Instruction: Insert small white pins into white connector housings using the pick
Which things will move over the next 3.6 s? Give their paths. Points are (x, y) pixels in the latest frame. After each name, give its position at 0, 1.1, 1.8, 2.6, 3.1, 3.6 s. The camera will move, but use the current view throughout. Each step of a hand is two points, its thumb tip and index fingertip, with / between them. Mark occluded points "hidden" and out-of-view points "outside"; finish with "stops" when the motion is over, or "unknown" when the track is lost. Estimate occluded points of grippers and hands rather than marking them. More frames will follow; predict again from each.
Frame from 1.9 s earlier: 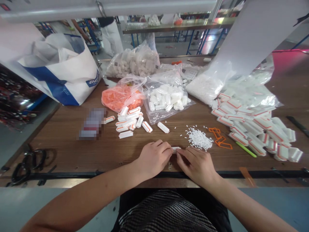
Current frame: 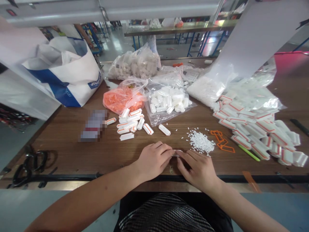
left hand: (172, 156)/(174, 153) (172, 156)/(173, 154) (170, 156)/(173, 154) (143, 154)/(139, 159) unknown

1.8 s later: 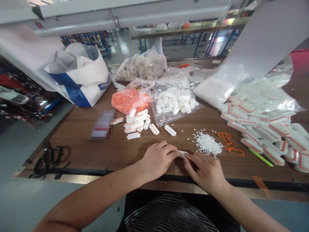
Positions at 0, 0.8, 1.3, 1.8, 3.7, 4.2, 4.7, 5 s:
green-handled pick: (260, 157) (260, 157) (260, 157) (260, 157) (260, 157) (251, 153) (274, 161) (229, 168)
left hand: (175, 156)/(179, 154) (150, 152)/(145, 157) unknown
right hand: (186, 157)/(184, 157) (187, 157)/(184, 157) (187, 158)/(185, 158) (187, 159)/(185, 158) (265, 151)/(266, 150) (251, 158)/(255, 162) (269, 162)/(271, 156) (226, 167)/(224, 165)

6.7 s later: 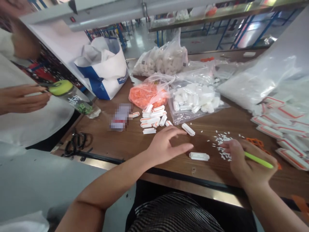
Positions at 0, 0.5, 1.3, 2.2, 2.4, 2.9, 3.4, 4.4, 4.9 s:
green-handled pick: (253, 158) (256, 161) (258, 158) (247, 149) (250, 151) (243, 158) (233, 160) (236, 160) (233, 161)
clear bottle with green lid: (73, 98) (73, 100) (110, 76) (126, 71) (131, 70) stops
left hand: (193, 149)/(188, 136) (82, 106)/(60, 107) (121, 82)/(107, 77) unknown
right hand: (231, 141)/(223, 145) (234, 143)/(227, 145) (236, 139)/(228, 142) (233, 135)/(221, 135) (234, 133)/(220, 139) (217, 141)/(213, 156) (210, 143)/(206, 158) stops

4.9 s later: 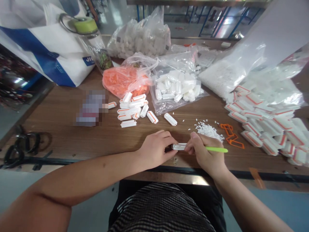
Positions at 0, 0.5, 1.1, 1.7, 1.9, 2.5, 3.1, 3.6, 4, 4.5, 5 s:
green-handled pick: (211, 149) (207, 149) (210, 151) (204, 152) (209, 154) (211, 154) (213, 154) (211, 155) (207, 153) (209, 157) (209, 156)

